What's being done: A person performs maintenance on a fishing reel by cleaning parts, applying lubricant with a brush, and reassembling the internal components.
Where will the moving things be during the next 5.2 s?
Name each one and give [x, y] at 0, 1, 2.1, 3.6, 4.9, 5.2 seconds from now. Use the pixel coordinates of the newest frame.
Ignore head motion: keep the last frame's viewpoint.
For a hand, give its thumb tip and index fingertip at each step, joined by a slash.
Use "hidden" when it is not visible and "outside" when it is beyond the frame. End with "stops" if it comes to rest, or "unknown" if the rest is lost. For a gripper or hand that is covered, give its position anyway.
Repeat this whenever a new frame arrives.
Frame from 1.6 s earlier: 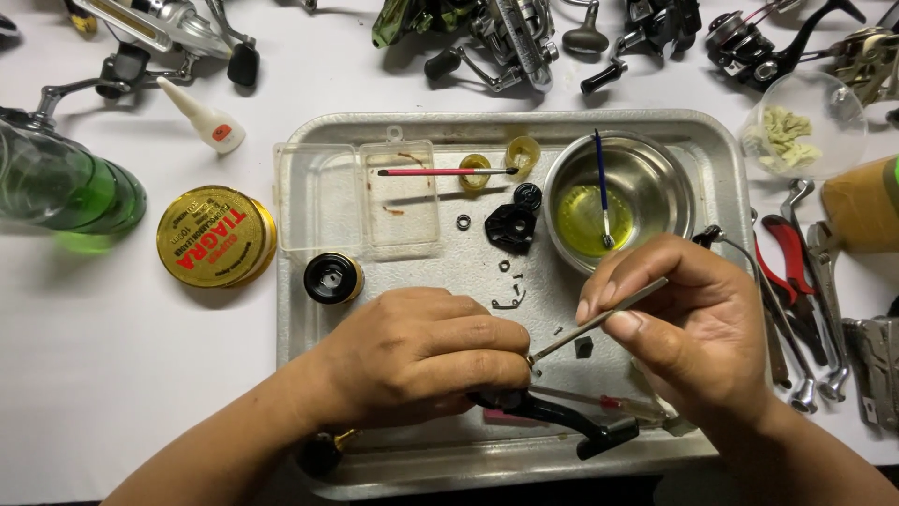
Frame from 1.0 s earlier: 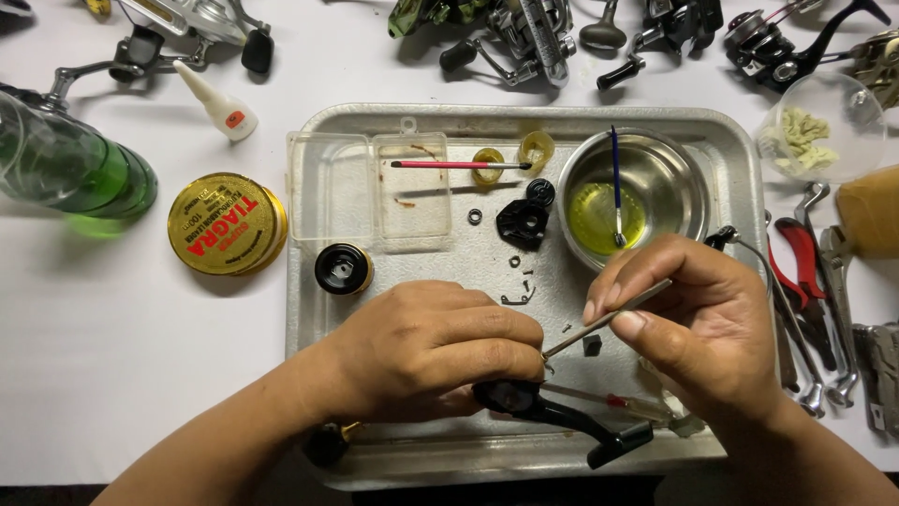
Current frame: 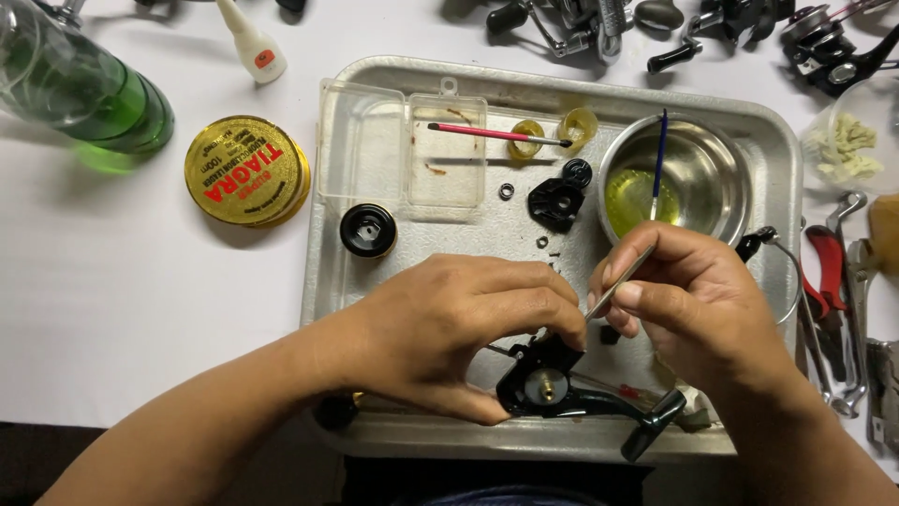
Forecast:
black fishing reel body: [551, 387] [549, 384] [548, 384] [552, 386] [555, 319] [553, 335]
thin metal reel shaft: [620, 282] [601, 291] [587, 303] [587, 299] [517, 231] [509, 255]
left hand: [533, 412]/[575, 348] [512, 409]/[570, 343] [508, 411]/[569, 343] [514, 412]/[576, 343] [499, 207]/[506, 206] [507, 218]/[504, 225]
right hand: [621, 295]/[617, 283] [592, 314]/[585, 307] [596, 288]/[597, 295] [601, 286]/[591, 294] [621, 276]/[608, 234] [616, 288]/[600, 245]

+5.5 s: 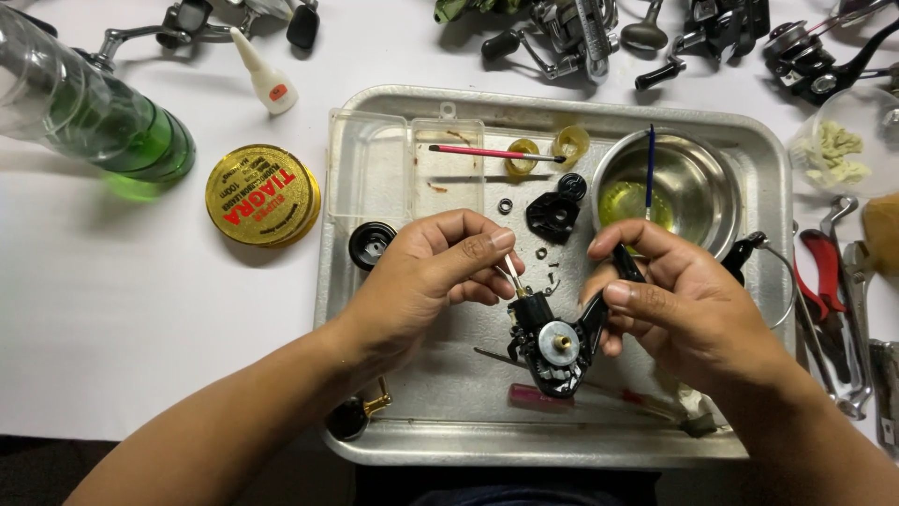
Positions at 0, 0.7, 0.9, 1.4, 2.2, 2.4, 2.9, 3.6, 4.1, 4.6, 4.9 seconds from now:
black fishing reel body: [558, 343] [573, 345] [586, 349] [603, 350] [602, 351] [605, 355] [620, 355] [624, 360] [605, 358] [598, 352] [598, 356]
thin metal reel shaft: [513, 273] [520, 279] [528, 287] [539, 292] [538, 293] [542, 300] [553, 306] [561, 316] [548, 305] [541, 301] [544, 309]
left hand: [508, 237]/[504, 256] [515, 246]/[502, 262] [518, 255]/[505, 267] [523, 262]/[520, 270] [520, 263]/[514, 273] [526, 270]/[514, 279] [528, 273]/[522, 280] [537, 284]/[528, 294] [534, 279]/[527, 285] [529, 272]/[530, 280] [536, 285]/[530, 290]
right hand: [611, 295]/[594, 255] [610, 292]/[584, 256] [614, 283]/[582, 255] [621, 282]/[584, 253] [620, 282]/[584, 247] [623, 284]/[585, 246] [626, 282]/[581, 255] [625, 279]/[580, 256] [625, 279]/[590, 239] [636, 281]/[603, 231] [636, 286]/[611, 238]

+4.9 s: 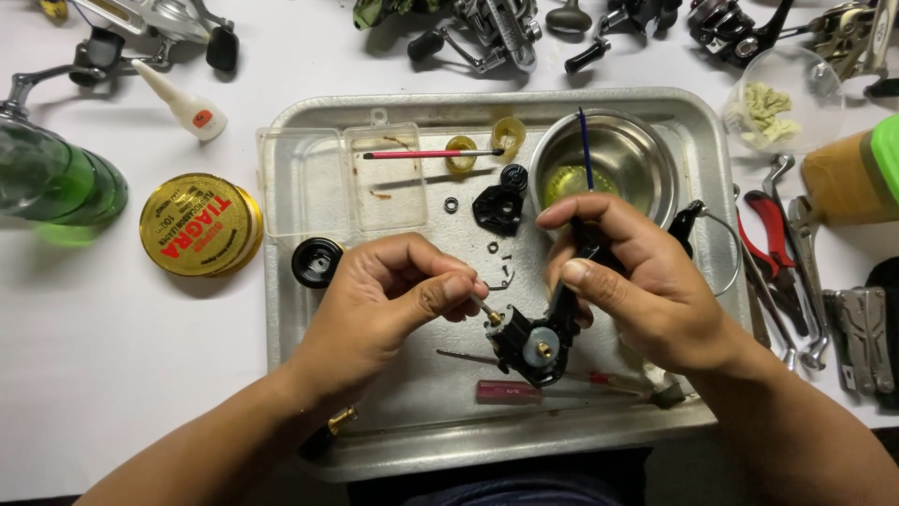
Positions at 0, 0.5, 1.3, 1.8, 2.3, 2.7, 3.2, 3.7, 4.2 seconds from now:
black fishing reel body: [539, 346] [500, 287] [473, 270] [504, 330] [504, 346] [500, 349] stops
thin metal reel shaft: [482, 305] [491, 193] [522, 195] [582, 317] [579, 363] [575, 367] stops
left hand: [470, 282]/[467, 288] [476, 334]/[481, 228] [464, 313]/[466, 230] [489, 354]/[499, 296] [486, 332]/[510, 318] [480, 345]/[513, 330] [465, 333]/[504, 322] [469, 339]/[505, 329] [469, 339]/[506, 329]
right hand: [568, 271]/[543, 226] [582, 262]/[596, 242] [552, 311]/[569, 276] [599, 316]/[593, 322] [593, 367]/[588, 370] [586, 366]/[580, 369] stops

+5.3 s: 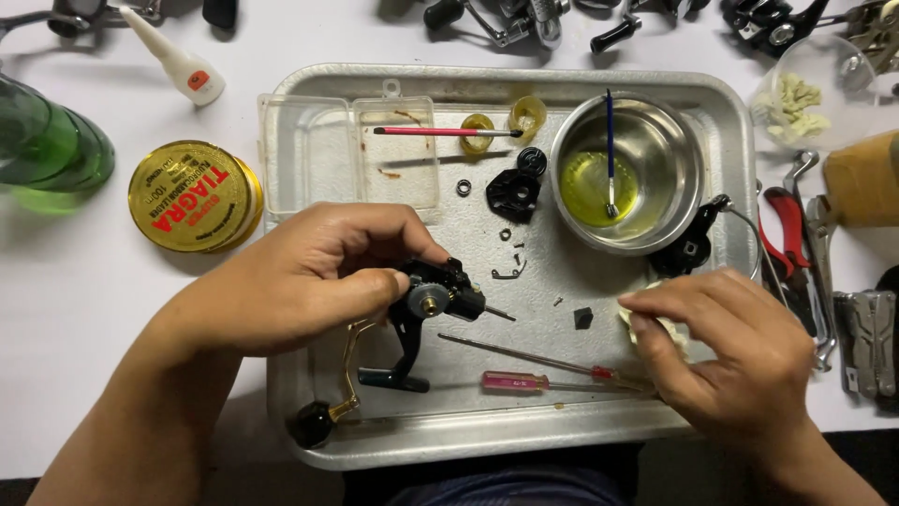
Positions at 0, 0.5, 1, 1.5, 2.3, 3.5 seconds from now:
black fishing reel body: [427, 301] [405, 320] [398, 300] [382, 305] [333, 278] [459, 325]
thin metal reel shaft: [500, 315] [469, 339] [472, 315] [458, 321] [425, 290] [510, 337]
long red-handled screwdriver: [548, 361] [548, 361] [548, 361] [545, 361] [562, 350] [785, 280]
left hand: [397, 278]/[440, 275] [378, 298]/[424, 294] [377, 276]/[419, 276] [355, 282]/[399, 279] [302, 258]/[350, 242] [440, 312]/[460, 296]
right hand: [636, 309]/[628, 305] [546, 272]/[556, 264] [619, 325]/[634, 321] [597, 376]/[624, 373] [614, 376]/[623, 363] [787, 359]/[762, 328]

